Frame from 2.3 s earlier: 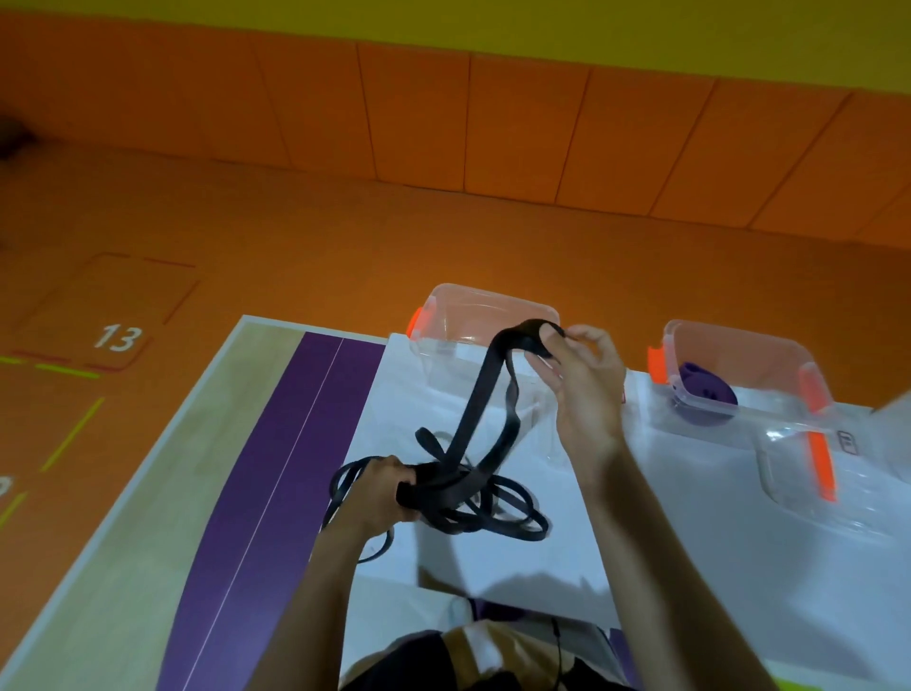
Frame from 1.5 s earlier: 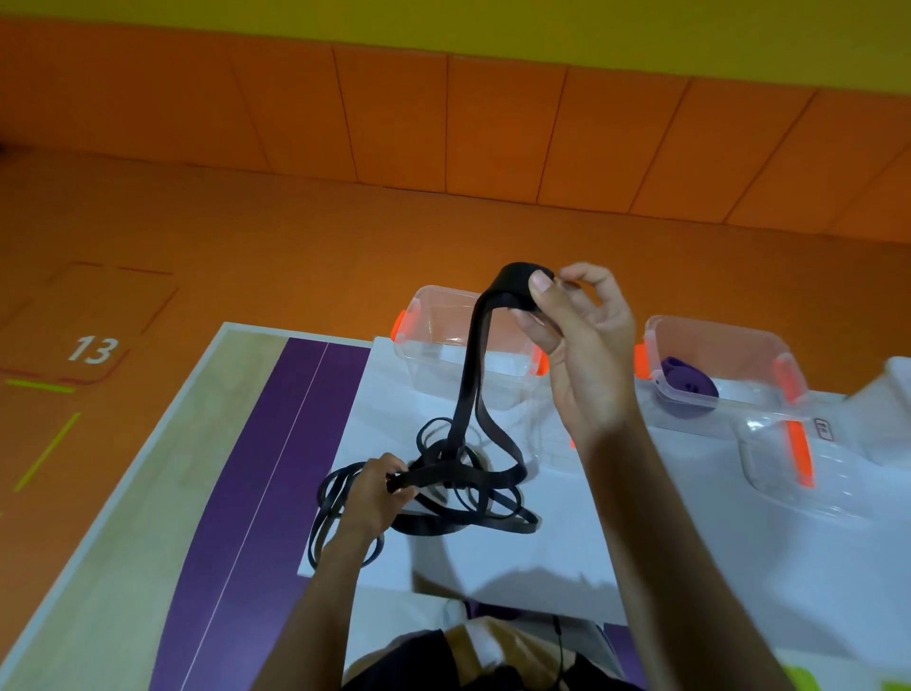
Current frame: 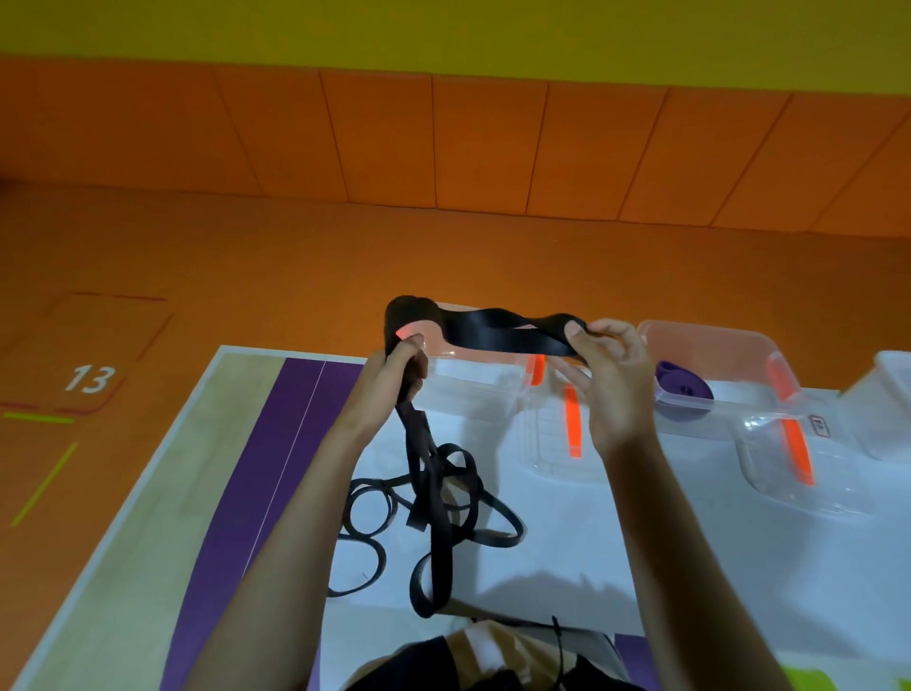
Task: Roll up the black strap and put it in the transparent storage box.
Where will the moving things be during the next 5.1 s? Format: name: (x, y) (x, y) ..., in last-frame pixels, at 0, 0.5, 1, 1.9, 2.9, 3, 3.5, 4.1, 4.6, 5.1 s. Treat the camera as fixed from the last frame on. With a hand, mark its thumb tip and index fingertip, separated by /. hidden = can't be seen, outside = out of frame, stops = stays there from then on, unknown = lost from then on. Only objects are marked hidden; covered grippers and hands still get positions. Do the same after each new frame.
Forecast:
wide black strap: (417, 420) (460, 381) (405, 428) (427, 433) (426, 427) (435, 434) (460, 479) (444, 458) (451, 480) (469, 463)
thin black strap: (367, 524) (367, 524) (367, 524) (367, 524) (367, 524) (367, 524) (376, 487) (375, 470) (380, 491) (361, 500)
left hand: (419, 340)/(423, 379) (410, 341)/(412, 384) (390, 340)/(405, 394) (412, 379)/(395, 375) (388, 472)/(393, 436) (378, 491)/(398, 468) (386, 439)/(356, 458) (369, 392)/(362, 386) (398, 431)/(386, 433) (440, 406)/(449, 402)
right hand: (571, 327)/(585, 327) (562, 344)/(576, 342) (567, 343)/(583, 343) (517, 381)/(531, 376) (542, 345)/(565, 318) (544, 349)/(560, 322) (544, 410)/(543, 383) (518, 417)/(502, 384) (532, 402)/(506, 371) (510, 408)/(501, 391)

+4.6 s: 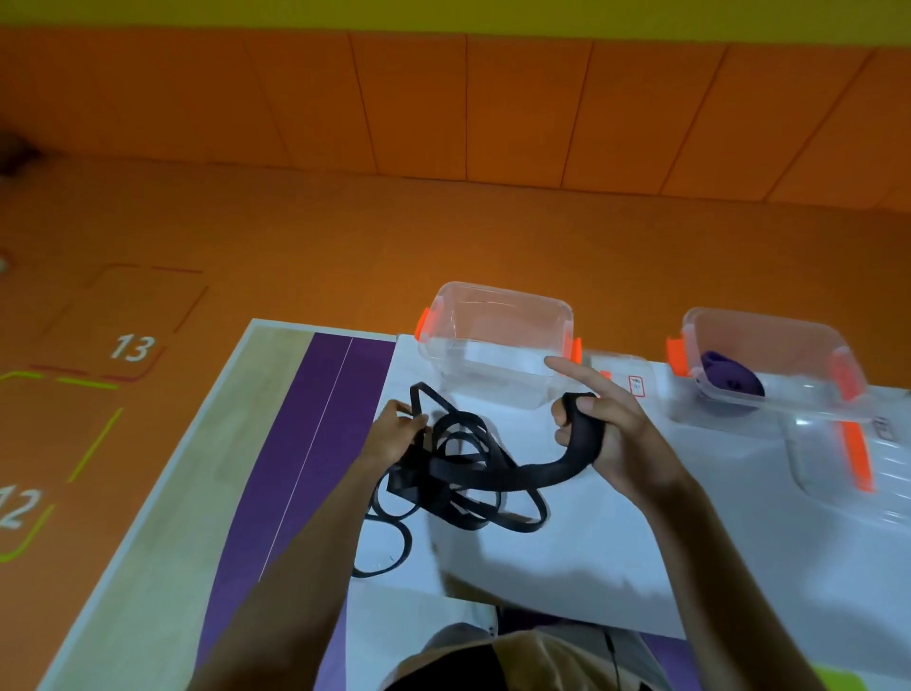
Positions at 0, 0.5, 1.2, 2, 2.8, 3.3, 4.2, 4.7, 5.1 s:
wide black strap: (484, 477) (504, 461) (504, 452) (548, 435) (652, 341) (670, 393) (571, 343) (523, 328) (506, 331)
thin black strap: (408, 477) (381, 483) stops
left hand: (427, 418)/(415, 419) (474, 398)/(482, 393) (540, 388)/(527, 373) (574, 381)/(579, 361) (647, 367)/(641, 330) (664, 402)/(664, 361) (559, 342)/(575, 317) (512, 340)/(512, 310) (501, 345)/(497, 307)
right hand: (574, 399)/(546, 364) (550, 406)/(540, 386) (550, 375)/(548, 378) (594, 365)/(580, 354) (678, 344)/(664, 329) (690, 393)/(693, 364) (584, 356)/(597, 345) (533, 337)/(548, 327) (521, 336)/(534, 319)

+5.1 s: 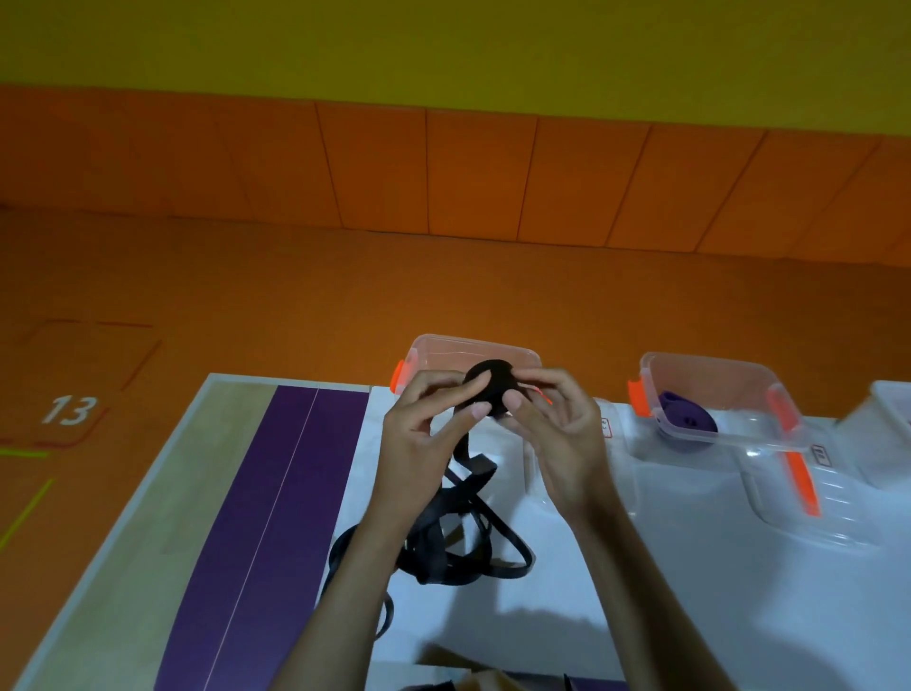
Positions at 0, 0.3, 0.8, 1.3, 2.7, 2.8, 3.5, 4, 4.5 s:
wide black strap: (491, 388) (504, 388) (508, 383) (505, 383) (510, 367) (517, 362) (500, 377) (509, 370) (515, 371)
left hand: (487, 401)/(482, 366) (497, 405)/(487, 375) (495, 394)/(493, 370) (489, 390)/(491, 360) (494, 372)/(482, 348) (494, 384)/(489, 351) (487, 371)/(474, 353) (495, 380)/(484, 346) (499, 388)/(492, 347)
right hand: (506, 392)/(515, 375) (515, 387)/(536, 374) (520, 386)/(533, 363) (516, 388)/(526, 372) (533, 358)/(551, 352) (541, 353)/(554, 337) (521, 367)/(537, 365) (526, 356)/(546, 344) (541, 350)/(549, 340)

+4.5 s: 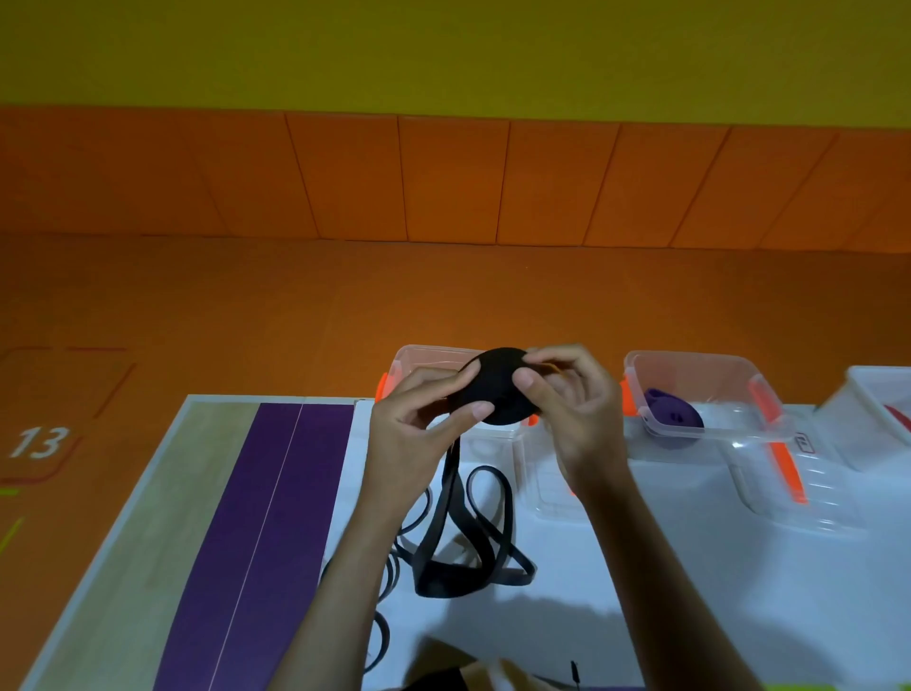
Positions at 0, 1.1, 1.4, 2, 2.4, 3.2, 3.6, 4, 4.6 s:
wide black strap: (500, 385) (516, 401) (505, 412) (492, 412) (501, 406) (497, 418) (520, 446) (528, 449) (531, 445)
thin black strap: (394, 558) (394, 558) (394, 558) (394, 558) (394, 558) (394, 558) (394, 558) (431, 539) (434, 511)
left hand: (484, 403)/(474, 361) (494, 414)/(484, 380) (486, 407)/(473, 383) (468, 419)/(454, 381) (484, 421)/(472, 378) (474, 430)/(467, 394) (440, 424)/(454, 412) (443, 550)/(436, 534) (439, 518)/(423, 493)
right hand: (525, 363)/(532, 351) (538, 380)/(553, 364) (518, 393)/(543, 385) (509, 404)/(520, 385) (512, 392)/(526, 374) (515, 402)/(526, 387) (523, 412)/(527, 402) (530, 416)/(530, 408) (532, 412)/(537, 403)

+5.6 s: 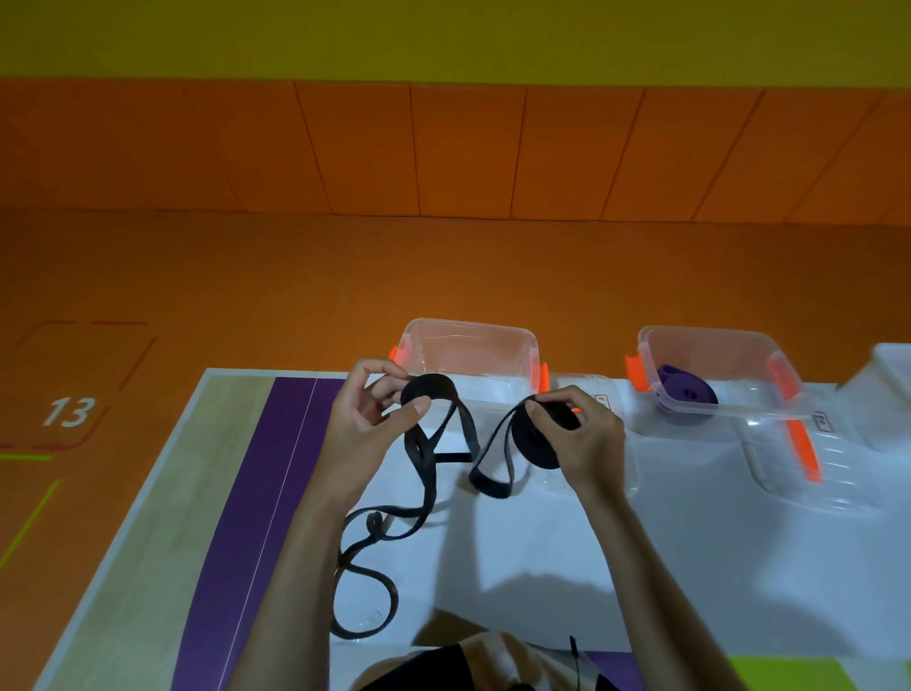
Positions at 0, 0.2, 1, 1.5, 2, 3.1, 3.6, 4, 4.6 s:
wide black strap: (538, 435) (541, 424) (536, 419) (512, 429) (511, 404) (499, 408) (499, 399) (493, 409) (498, 402)
thin black strap: (424, 484) (412, 484) (457, 513) stops
left hand: (427, 402)/(405, 379) (426, 409)/(409, 381) (457, 428)/(470, 397) (492, 427)/(486, 387) (485, 422)/(478, 381) (482, 390)/(474, 377) (475, 401)/(465, 375) (469, 390)/(458, 381) (470, 390)/(457, 375)
right hand: (533, 406)/(538, 403) (543, 393)/(548, 390) (532, 389)/(538, 372) (506, 397)/(507, 384) (508, 379)/(522, 360) (506, 381)/(530, 383) (505, 371)/(523, 368) (502, 381)/(518, 372) (507, 370)/(511, 360)

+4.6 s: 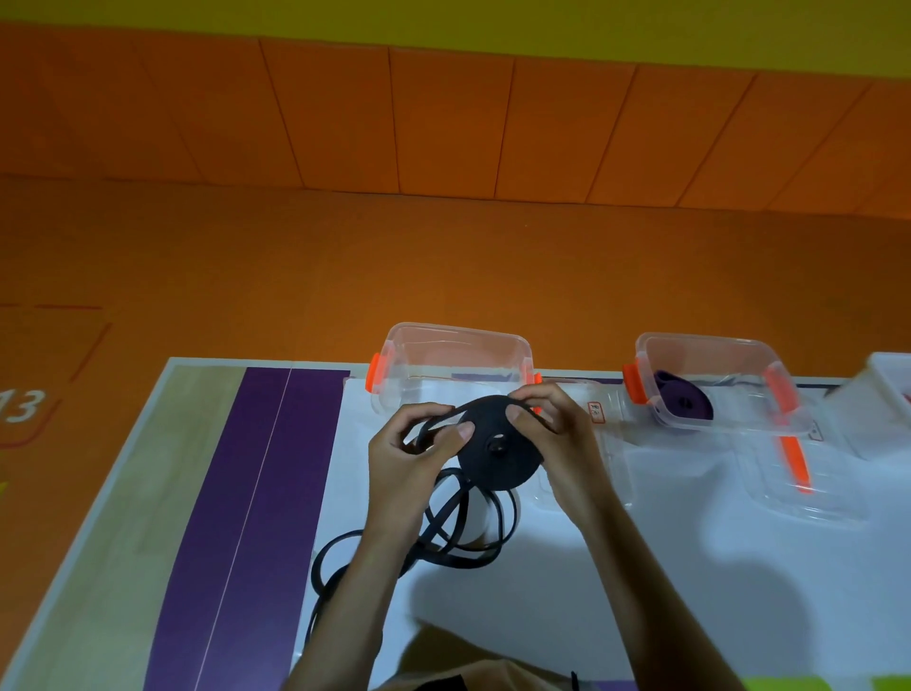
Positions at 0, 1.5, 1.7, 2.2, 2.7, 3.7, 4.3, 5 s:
wide black strap: (497, 443) (455, 380) (455, 382) (457, 384) (456, 388) (454, 405) stops
thin black strap: (437, 530) (437, 530) (437, 530) (437, 530) (437, 530) (427, 539) (437, 520) (477, 533)
left hand: (465, 428)/(450, 410) (451, 374)/(440, 377) (448, 373)/(434, 379) (444, 379)/(432, 385) (445, 383)/(426, 388) (406, 566)/(393, 525) (407, 541)/(406, 495) (533, 458)/(535, 423)
right hand: (507, 407)/(512, 394) (468, 397)/(478, 398) (464, 404)/(476, 400) (472, 405)/(478, 397) (470, 405)/(478, 397) (499, 531)/(521, 518) (512, 490)/(520, 480) (562, 411)/(566, 386)

